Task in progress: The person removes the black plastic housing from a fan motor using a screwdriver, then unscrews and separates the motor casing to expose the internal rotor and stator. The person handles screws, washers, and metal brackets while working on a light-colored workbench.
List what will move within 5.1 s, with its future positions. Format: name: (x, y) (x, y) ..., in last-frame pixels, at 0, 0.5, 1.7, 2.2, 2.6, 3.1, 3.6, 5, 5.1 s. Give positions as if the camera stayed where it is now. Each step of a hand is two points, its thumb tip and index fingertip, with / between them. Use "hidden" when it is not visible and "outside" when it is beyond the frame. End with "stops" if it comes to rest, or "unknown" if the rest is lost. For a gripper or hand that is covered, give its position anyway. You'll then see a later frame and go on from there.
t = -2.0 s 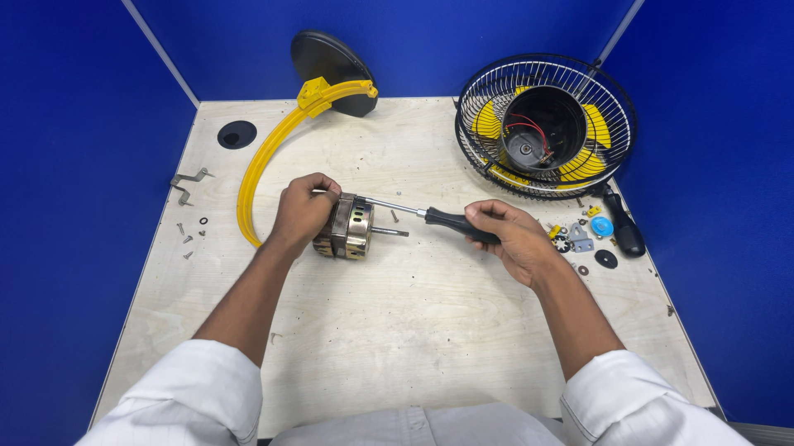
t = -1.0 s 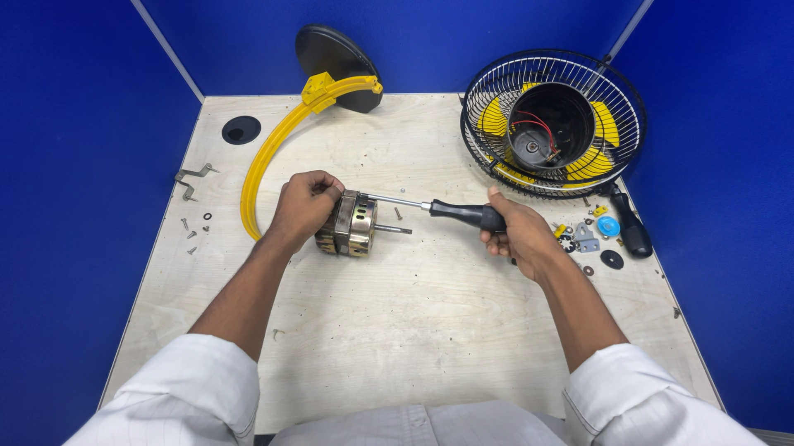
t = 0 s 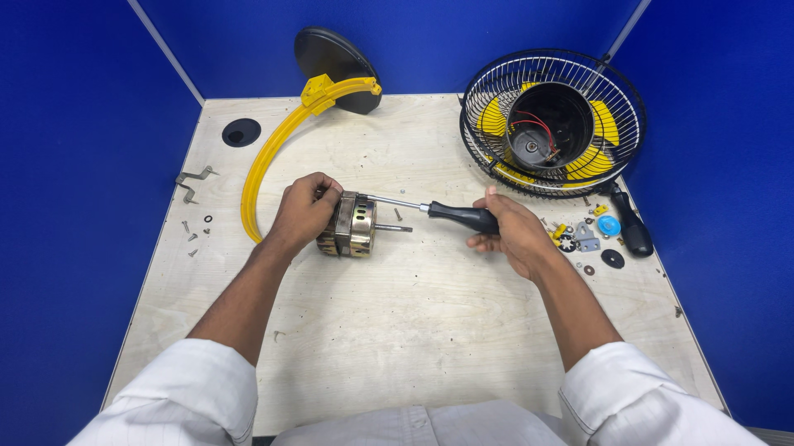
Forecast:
right hand: (490, 196)/(475, 211) (487, 188)/(480, 198) (487, 185)/(479, 197) (468, 220)/(472, 201) (471, 218)/(474, 201) (476, 191)/(476, 196) (492, 178)/(473, 205) (486, 196)/(487, 202) (485, 196)/(486, 202)

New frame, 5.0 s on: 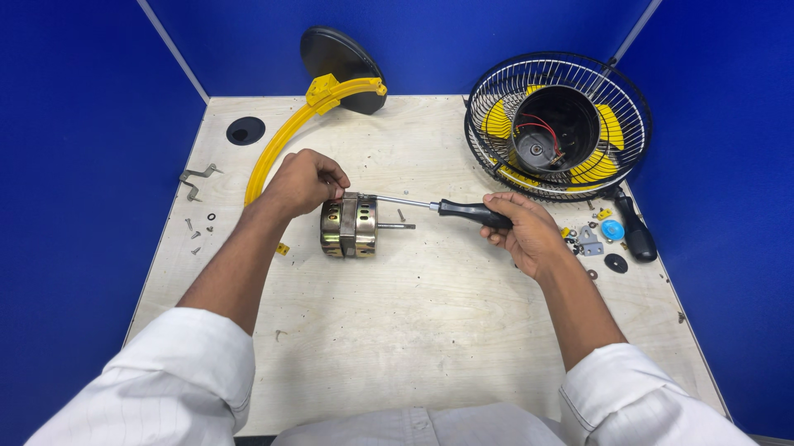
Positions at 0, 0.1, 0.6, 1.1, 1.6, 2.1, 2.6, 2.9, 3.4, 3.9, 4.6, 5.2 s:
black-handled screwdriver: (453, 208) (452, 208) (450, 210) (454, 211) (460, 213) (495, 198) (497, 203) (493, 203) (494, 203) (501, 202) (453, 209) (452, 215)
metal fan motor: (349, 227) (349, 227) (349, 227) (349, 227) (349, 227) (349, 227) (349, 227) (349, 227) (349, 227) (349, 227) (346, 230) (360, 214)
long metal screw: (368, 197) (367, 197) (367, 197) (369, 195) (371, 197) (417, 168) (409, 188) (406, 198) (418, 190) (430, 182) stops
left hand: (341, 194)/(346, 188) (341, 193)/(346, 189) (343, 187)/(355, 181) (361, 181)/(372, 181) (364, 196)/(372, 192) (396, 185)/(411, 175) (401, 191)/(411, 185) (395, 186)/(406, 178) (414, 209)/(410, 178) (426, 192)/(422, 175) (378, 217)/(353, 208) (371, 236)/(347, 183)
right hand: (488, 197)/(488, 202) (487, 196)/(487, 203) (485, 200)/(483, 203) (492, 202)/(488, 206) (497, 203)/(494, 207) (537, 195)/(535, 202) (534, 201)/(534, 208) (529, 201)/(530, 208) (528, 202)/(528, 210) (537, 201)/(537, 209) (491, 203)/(492, 212) (490, 208)/(492, 218)

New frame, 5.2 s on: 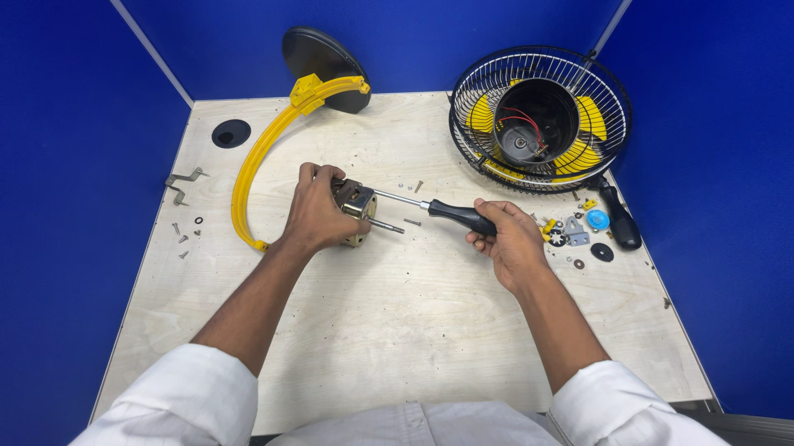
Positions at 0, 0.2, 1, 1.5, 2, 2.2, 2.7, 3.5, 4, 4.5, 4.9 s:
black-handled screwdriver: (442, 209) (438, 214) (459, 220) (485, 204) (486, 202) (481, 206) (439, 220) (440, 212) (436, 217) (437, 206) (436, 207)
long metal screw: (412, 222) (412, 222) hidden hidden (417, 186) stops
left hand: (362, 232)/(336, 180) (363, 243)/(333, 185) (411, 219)/(411, 211) (408, 207)/(412, 208) (400, 182)/(402, 182) (390, 171)/(396, 167) (375, 225)/(333, 188) (372, 222)/(340, 187) (369, 225)/(338, 190) stops
right hand: (479, 201)/(482, 210) (476, 206)/(477, 213) (498, 213)/(499, 219) (527, 207)/(525, 212) (526, 204)/(528, 212) (521, 205)/(523, 213) (477, 211)/(477, 219) (461, 230)/(456, 215) (494, 195)/(466, 218) (464, 206)/(471, 196) (475, 199)/(474, 205)

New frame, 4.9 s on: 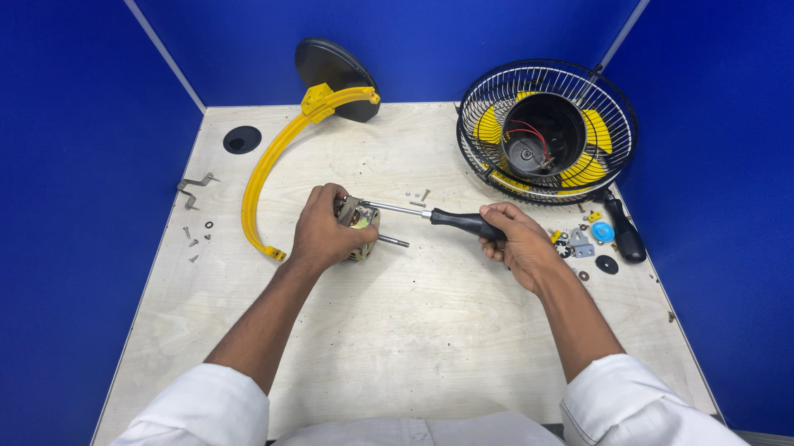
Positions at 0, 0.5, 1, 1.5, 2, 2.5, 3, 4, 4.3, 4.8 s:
left hand: (374, 236)/(345, 201) (385, 235)/(352, 202) (387, 228)/(349, 200) (391, 230)/(352, 199) (336, 191)/(347, 198) stops
right hand: (484, 211)/(482, 217) (502, 206)/(488, 237) (493, 198)/(487, 215) (486, 211)/(491, 197) (507, 183)/(484, 209) (481, 206)/(486, 191) (480, 190)/(478, 206) (478, 193)/(479, 193) (476, 211)/(481, 195) (507, 178)/(481, 202)

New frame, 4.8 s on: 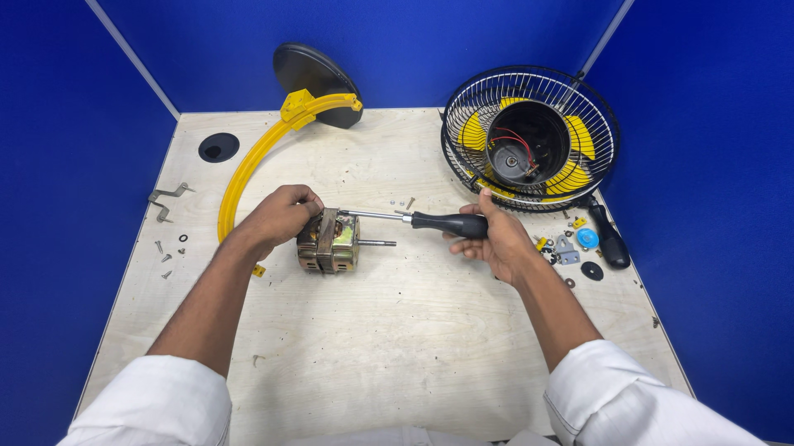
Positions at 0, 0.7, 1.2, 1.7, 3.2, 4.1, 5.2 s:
black-handled screwdriver: (424, 221) (425, 222) (424, 219) (427, 223) (485, 224) (478, 224) (431, 236)
long metal screw: (344, 212) (345, 212) (344, 212) (346, 213) hidden (406, 212) (406, 212)
left hand: (318, 205)/(322, 214) (321, 205)/(324, 217) (319, 205)/(321, 217) (315, 199)/(314, 213) (388, 206)/(399, 199) (383, 198)/(363, 188) (351, 247)/(324, 203)
right hand: (486, 191)/(461, 214) (477, 196)/(458, 227) (468, 197)/(461, 211) (468, 220)/(465, 217) (526, 233)/(521, 233) (519, 232)/(515, 234) (473, 239)/(467, 240)

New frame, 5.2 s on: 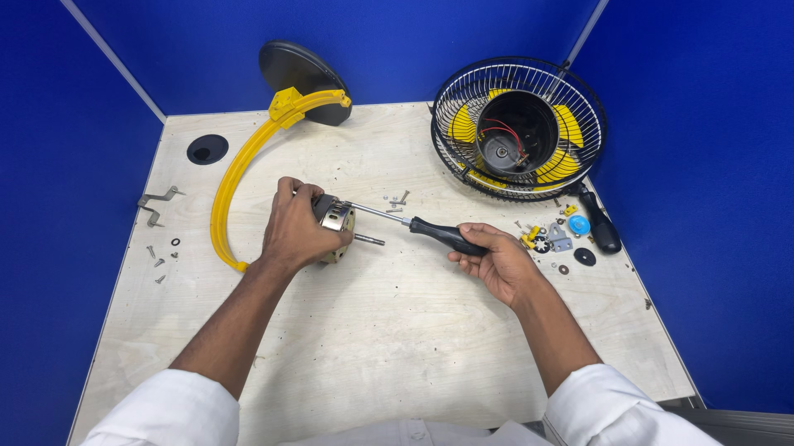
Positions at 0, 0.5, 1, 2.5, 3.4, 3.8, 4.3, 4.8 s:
right hand: (465, 228)/(459, 230) (452, 246)/(438, 239) (452, 224)/(432, 235) (444, 223)/(447, 224) (459, 209)/(448, 238) (445, 219)/(450, 208) (446, 223)/(452, 212) (449, 209)/(449, 226)

